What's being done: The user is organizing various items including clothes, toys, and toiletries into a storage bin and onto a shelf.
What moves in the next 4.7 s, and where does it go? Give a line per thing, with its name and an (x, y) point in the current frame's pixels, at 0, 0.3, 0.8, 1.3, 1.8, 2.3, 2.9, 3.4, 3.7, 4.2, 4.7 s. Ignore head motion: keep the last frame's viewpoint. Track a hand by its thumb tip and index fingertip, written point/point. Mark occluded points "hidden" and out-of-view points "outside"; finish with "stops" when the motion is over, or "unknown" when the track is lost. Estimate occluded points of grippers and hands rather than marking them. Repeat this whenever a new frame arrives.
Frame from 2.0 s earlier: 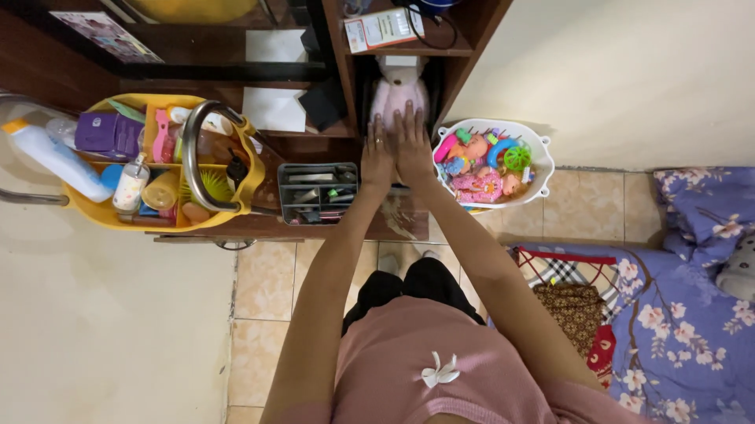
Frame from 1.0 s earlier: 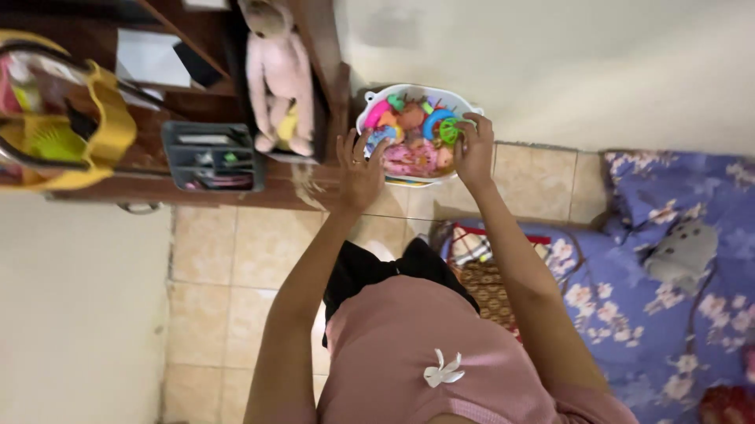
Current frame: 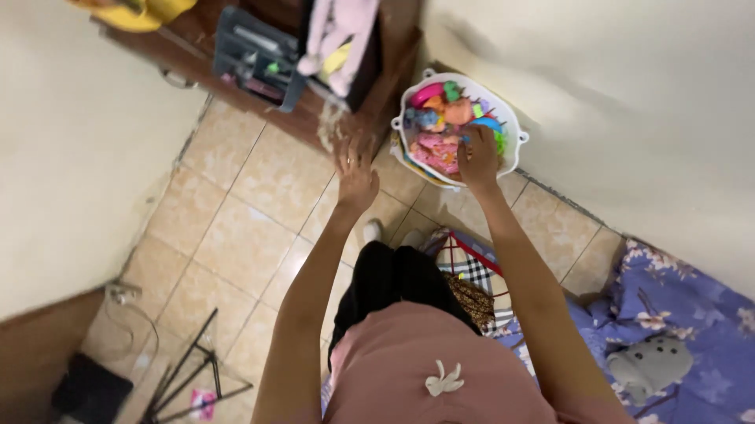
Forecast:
left hand: (374, 175)/(369, 137) (313, 164)/(305, 127) (221, 128)/(197, 90) (158, 38)/outside outside outside outside outside outside outside outside
right hand: (461, 143)/(461, 131) (384, 123)/(381, 112) (277, 93)/(278, 82) (229, 5)/outside outside outside outside outside outside outside outside

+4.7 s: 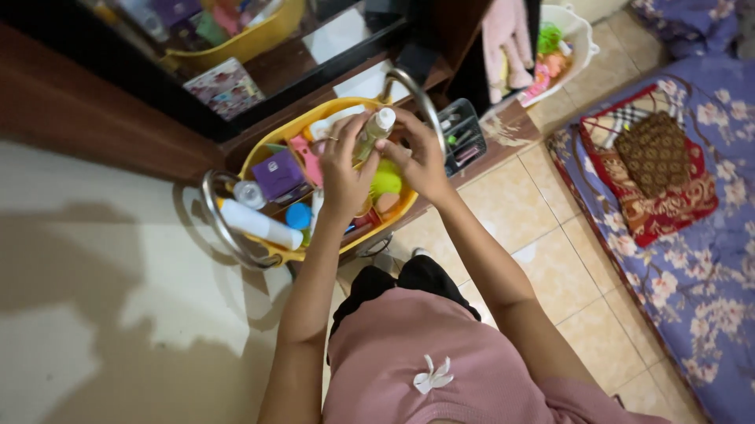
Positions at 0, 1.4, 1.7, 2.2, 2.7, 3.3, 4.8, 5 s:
small green bottle with white cap: (373, 133) (509, 97) (507, 98) (501, 94) stops
white bottle with orange cap: (334, 122) (334, 122) (334, 122) (334, 122) (334, 122) (315, 114) (541, 87) (516, 112)
left hand: (378, 144)/(366, 113) (514, 106)/(520, 73) (511, 107)/(516, 74) (516, 106)/(524, 72) (480, 108)/(489, 81) (297, 162)/(279, 135) (503, 116)/(510, 78) (503, 127)/(511, 93)
right hand: (377, 145)/(381, 113) (523, 85)/(533, 69) (520, 86)/(529, 70) (520, 84)/(543, 58) (533, 38)/(543, 21) (322, 119)/(311, 98) (540, 85)/(556, 71) (528, 107)/(540, 92)

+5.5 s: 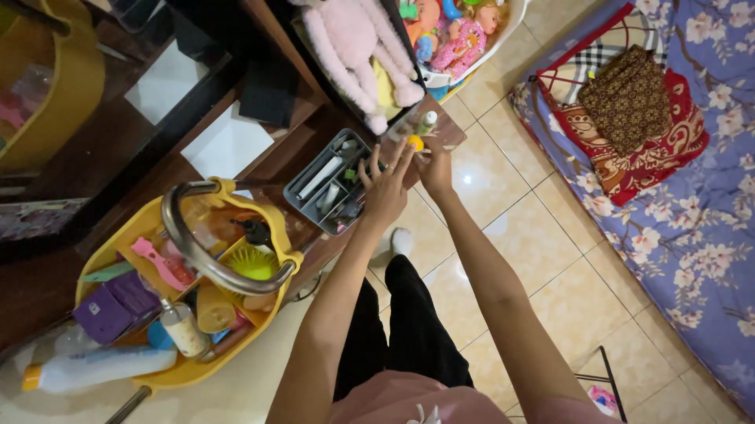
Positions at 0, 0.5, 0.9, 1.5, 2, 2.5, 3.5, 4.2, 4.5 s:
left hand: (395, 184)/(412, 142) (394, 184)/(411, 144) (399, 183)/(411, 146) (394, 190)/(401, 149) (109, 350)/(36, 347) (133, 318)/(101, 298) (136, 273)/(131, 256) (173, 239)/(177, 237) (172, 241)/(174, 237)
right hand: (412, 152)/(416, 137) (409, 155)/(412, 137) (406, 157)/(410, 142) (408, 162)/(420, 126) (119, 269)/(82, 271) (172, 275)/(146, 256) (187, 258)/(156, 237) (189, 261)/(161, 239) (181, 262)/(158, 241)

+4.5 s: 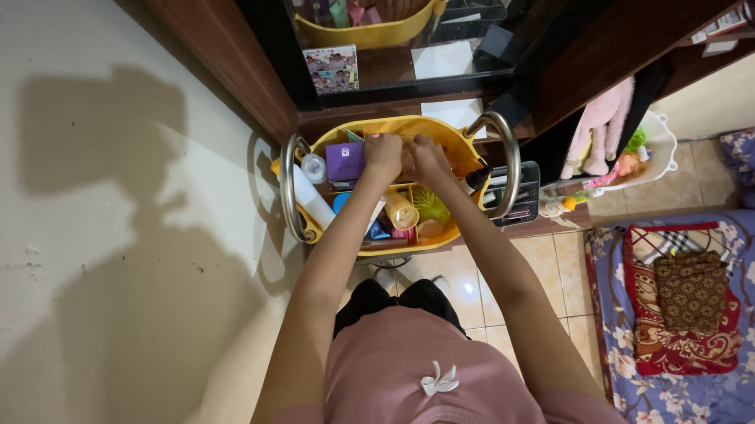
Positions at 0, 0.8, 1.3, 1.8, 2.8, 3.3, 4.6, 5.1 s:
clear bottle with pink domed cap: hidden (401, 154) (402, 149) (448, 121) (610, 238) (579, 226) (573, 226) (573, 226)
small red-pink cosmetic bottle: hidden (385, 149) (380, 135) (409, 128) (610, 232) (589, 236) (606, 221) (605, 217)
left hand: (393, 154)/(394, 152) (386, 145)/(392, 134) (387, 140)/(393, 128) (415, 130)/(409, 110) (630, 232)/(634, 224) (604, 238)/(610, 227) (607, 240)/(623, 226) (612, 242)/(628, 226)
right hand: (402, 170)/(402, 146) (412, 166)/(403, 142) (417, 161)/(412, 140) (448, 156)/(474, 124) (619, 236)/(646, 231) (598, 224)/(619, 214) (615, 218)/(624, 213) (619, 226)/(635, 211)

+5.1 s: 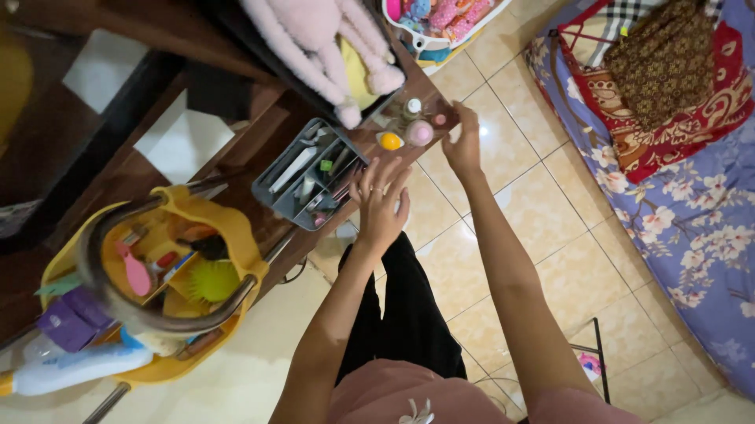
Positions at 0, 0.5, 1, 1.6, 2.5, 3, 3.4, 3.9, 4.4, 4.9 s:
pink baby hairbrush: (134, 270) (134, 270) (134, 270) (134, 270) (134, 270) (109, 264) (48, 276) outside outside (288, 300)
left hand: (404, 191)/(408, 167) (255, 296)/(249, 306) (34, 384)/(3, 370) (37, 363)/(5, 347) (13, 367)/outside (15, 359)/(1, 342) (4, 371)/outside outside outside (232, 389)/(172, 370)
right hand: (442, 131)/(446, 106) (286, 204)/(278, 197) outside (68, 344)/(58, 318) (82, 292)/(87, 276) (101, 277)/(114, 264) (30, 290)/(51, 282) outside/(3, 370) outside (322, 316)/(322, 302)

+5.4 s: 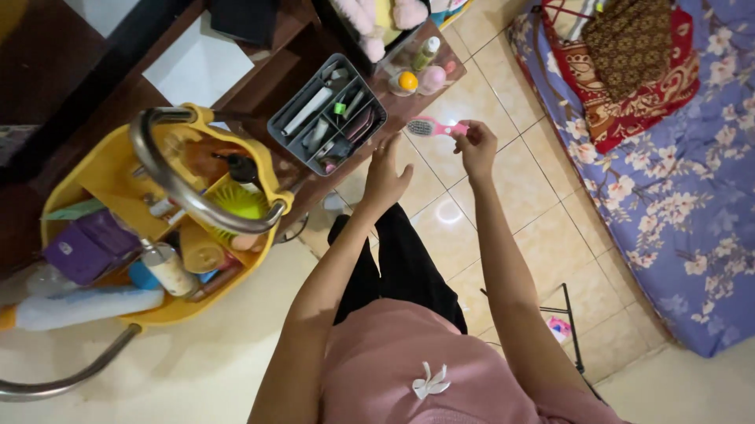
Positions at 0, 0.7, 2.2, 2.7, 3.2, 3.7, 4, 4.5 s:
pink baby hairbrush: (435, 127) (396, 103) (381, 124) stops
round amber bottle: (203, 157) (203, 157) (203, 157) (202, 129) (118, 143) (196, 179) (327, 173) (411, 157)
left hand: (412, 164)/(399, 129) (404, 150)/(394, 115) (106, 176)/(100, 151) (98, 178)/(79, 150) (50, 205)/outside (161, 272)/(40, 234) (312, 240)/(279, 195) (398, 187)/(408, 138)
right hand: (454, 130)/(457, 122) (409, 113)/(414, 108) (112, 168)/(99, 160) (172, 156)/(169, 130) (65, 195)/outside (126, 246)/(126, 164) (305, 214)/(321, 170) (390, 170)/(416, 140)

